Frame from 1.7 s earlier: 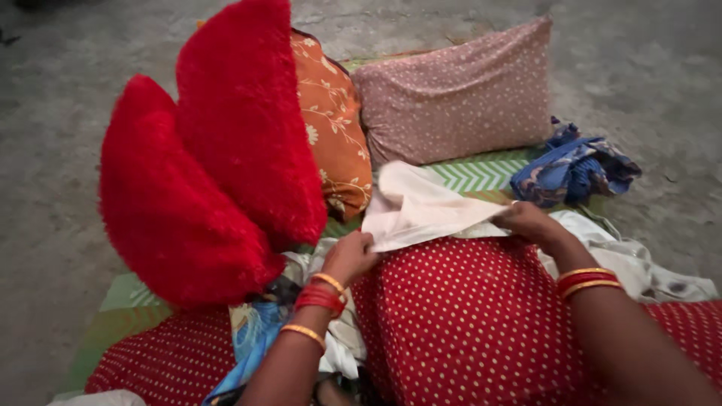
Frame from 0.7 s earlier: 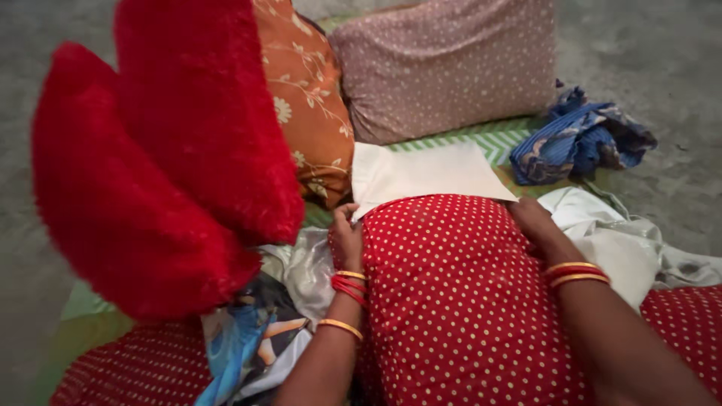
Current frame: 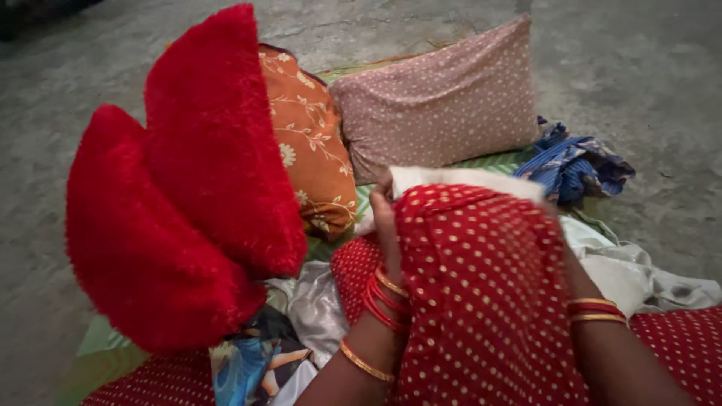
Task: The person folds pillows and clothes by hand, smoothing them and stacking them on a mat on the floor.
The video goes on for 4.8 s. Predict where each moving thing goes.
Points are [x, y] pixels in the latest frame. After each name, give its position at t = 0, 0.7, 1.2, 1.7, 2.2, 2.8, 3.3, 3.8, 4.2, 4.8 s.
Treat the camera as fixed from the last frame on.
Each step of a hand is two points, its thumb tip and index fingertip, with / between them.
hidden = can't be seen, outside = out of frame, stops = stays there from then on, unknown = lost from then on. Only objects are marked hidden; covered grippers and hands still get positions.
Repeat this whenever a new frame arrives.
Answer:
cream pillowcase: [465, 180] [428, 201] [442, 199] [413, 213] [405, 215] [392, 218] [392, 212] [380, 220] [373, 222] [357, 229]
red polka-dot pillow: [483, 295] [453, 306] [460, 314] [436, 322] [459, 326] [461, 330] [469, 329] [458, 325] [462, 325] [439, 328]
left hand: [385, 192]/[392, 179] [367, 219]/[355, 216] [379, 222]/[392, 225] [334, 258]/[346, 255] [355, 262]/[348, 227] [338, 246]/[344, 235] [366, 253]/[349, 234] [381, 277]/[361, 266] [368, 276]/[354, 262] [314, 288]/[302, 281]
right hand: [512, 207]/[496, 213] [502, 240]/[484, 238] [541, 231]/[533, 231] [482, 242]/[485, 239] [485, 237]/[479, 233] [381, 274]/[383, 252] [415, 251]/[418, 234] [420, 228]/[424, 217] [480, 229]/[467, 234] [439, 281]/[436, 235]

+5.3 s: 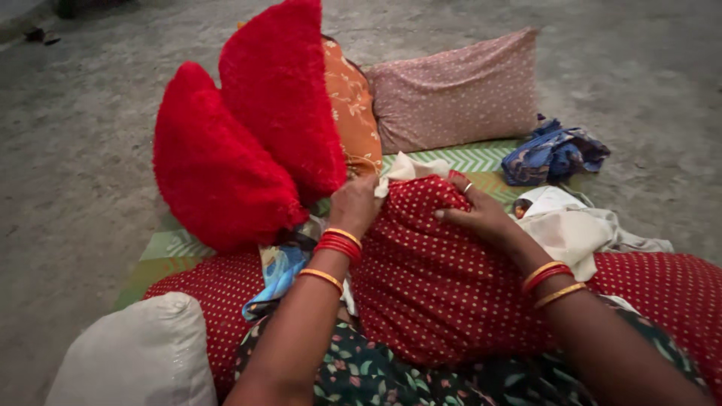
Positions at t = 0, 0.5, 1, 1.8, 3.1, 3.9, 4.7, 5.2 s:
cream pillowcase: [408, 169] [443, 172] [411, 194] [419, 171] [396, 159] [407, 181] [398, 186] [377, 197]
red polka-dot pillow: [446, 273] [447, 278] [441, 280] [434, 257] [453, 225] [457, 235] [457, 240] [445, 260]
left hand: [383, 187]/[375, 186] [440, 172]/[436, 170] [417, 232]/[406, 216] [357, 191]/[359, 198] [395, 182]/[390, 188] [429, 209]/[424, 204] [441, 232]/[423, 220] [424, 195]/[417, 187]
right hand: [441, 217]/[442, 182] [434, 231]/[425, 192] [459, 215]/[471, 204] [477, 193]/[490, 189] [430, 195]/[439, 148] [440, 187]/[449, 168] [473, 181]/[489, 176] [452, 210]/[459, 195]

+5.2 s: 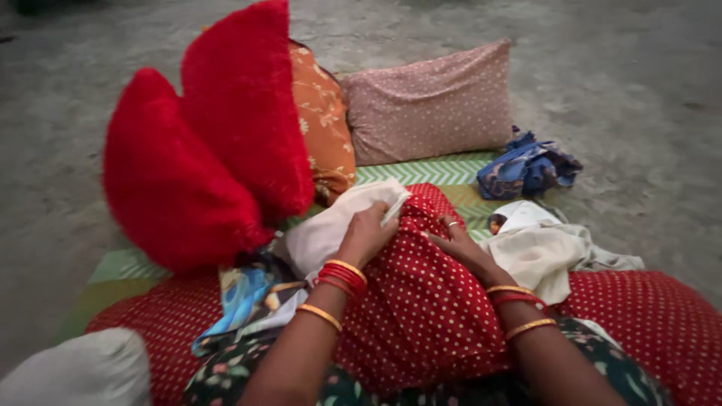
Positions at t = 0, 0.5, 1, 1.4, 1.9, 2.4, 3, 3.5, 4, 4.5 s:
cream pillowcase: [344, 220] [416, 107] [373, 178] [369, 185] [371, 189] [372, 201] [358, 196] [373, 214] [364, 203] [355, 213]
red polka-dot pillow: [417, 288] [461, 241] [436, 252] [432, 249] [434, 251] [438, 249] [421, 253] [425, 273] [420, 281] [413, 298]
left hand: [395, 219]/[388, 209] [390, 186]/[396, 172] [347, 233]/[336, 218] [380, 224]/[372, 226] [374, 230]/[369, 222] [391, 256]/[381, 257] [386, 227]/[380, 217] [404, 277]/[394, 281] [373, 215]/[367, 206] [379, 247]/[369, 230]
right hand: [425, 234]/[434, 216] [426, 192]/[443, 149] [383, 262]/[379, 220] [398, 231]/[395, 205] [402, 262]/[400, 217] [407, 237]/[403, 217] [425, 218]/[434, 196] [462, 181]/[466, 175] [420, 235]/[420, 226] [408, 252]/[417, 228]

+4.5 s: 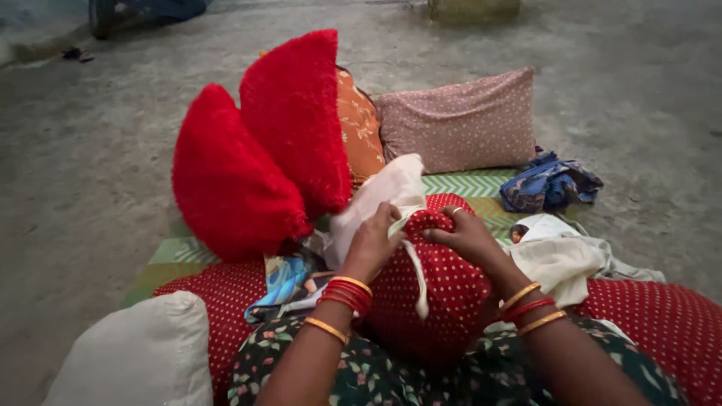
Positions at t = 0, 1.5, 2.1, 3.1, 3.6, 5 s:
cream pillowcase: [381, 201] [409, 180] [397, 192] [388, 205] [433, 146] [408, 187]
red polka-dot pillow: [429, 276] [452, 232] [438, 239] [423, 262] [456, 216] [443, 224]
left hand: [401, 230]/[393, 216] [389, 209]/[387, 201] [385, 243]/[377, 241] [399, 219]/[400, 220] [418, 176]/[420, 178] [406, 239]/[397, 245]
right hand: [426, 237]/[434, 219] [399, 248]/[399, 212] [435, 217]/[439, 212] [445, 230]/[442, 228] [459, 164]/[464, 122] [412, 224]/[420, 212]

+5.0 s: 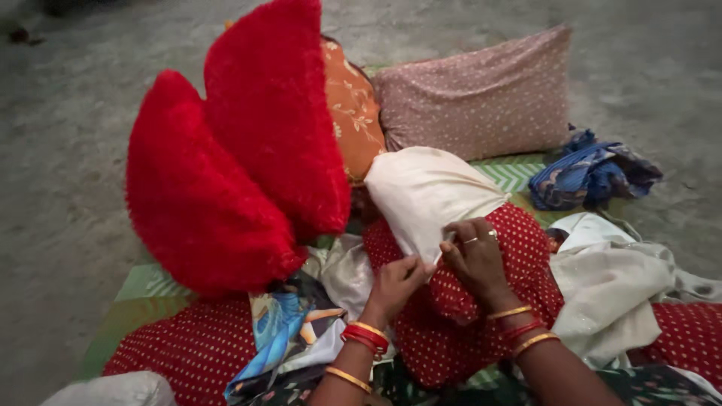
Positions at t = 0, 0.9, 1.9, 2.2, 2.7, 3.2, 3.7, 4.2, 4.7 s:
cream pillowcase: [431, 194] [456, 193] [459, 232] [471, 222] [467, 232] [476, 236] [470, 238] [472, 219] [437, 238]
red polka-dot pillow: [479, 242] [473, 273] [499, 289] [505, 290] [516, 295] [521, 300] [521, 294] [498, 306] [464, 310]
left hand: [432, 264]/[419, 269] [420, 267]/[409, 261] [431, 234]/[427, 228] [421, 240]/[415, 227] [451, 283]/[442, 279] [432, 275]/[425, 268] [428, 276]/[426, 274] [399, 239]/[397, 221] [382, 241]/[368, 233]
right hand: [439, 244]/[448, 227] [453, 254]/[465, 252] [454, 209]/[465, 188] [428, 248]/[436, 241] [463, 244]/[464, 230] [460, 285]/[468, 266] [482, 259]/[495, 252] [463, 255]/[470, 245] [494, 238]/[511, 240]

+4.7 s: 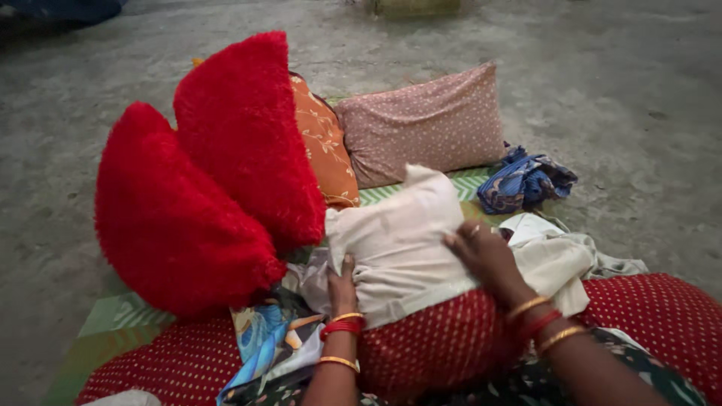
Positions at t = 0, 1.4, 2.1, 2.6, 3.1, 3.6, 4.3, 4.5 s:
cream pillowcase: [400, 246] [348, 193] [377, 165] [386, 199] [393, 210] [380, 211] [375, 183] [370, 189]
red polka-dot pillow: [429, 310] [384, 249] [422, 208] [421, 239] [441, 238] [435, 251] [415, 233] [408, 246]
left hand: [350, 253]/[338, 248] [376, 226]/[366, 226] [348, 231]/[356, 218] [355, 245]/[358, 236] [374, 276]/[376, 279] [405, 251]/[403, 249] [394, 213]/[392, 201] [387, 210]/[387, 196]
right hand: [449, 240]/[464, 241] [402, 257]/[411, 221] [389, 228]/[374, 206] [397, 290]/[384, 243] [401, 273]/[399, 268] [415, 291]/[411, 288] [435, 222]/[443, 195] [429, 225]/[428, 204]

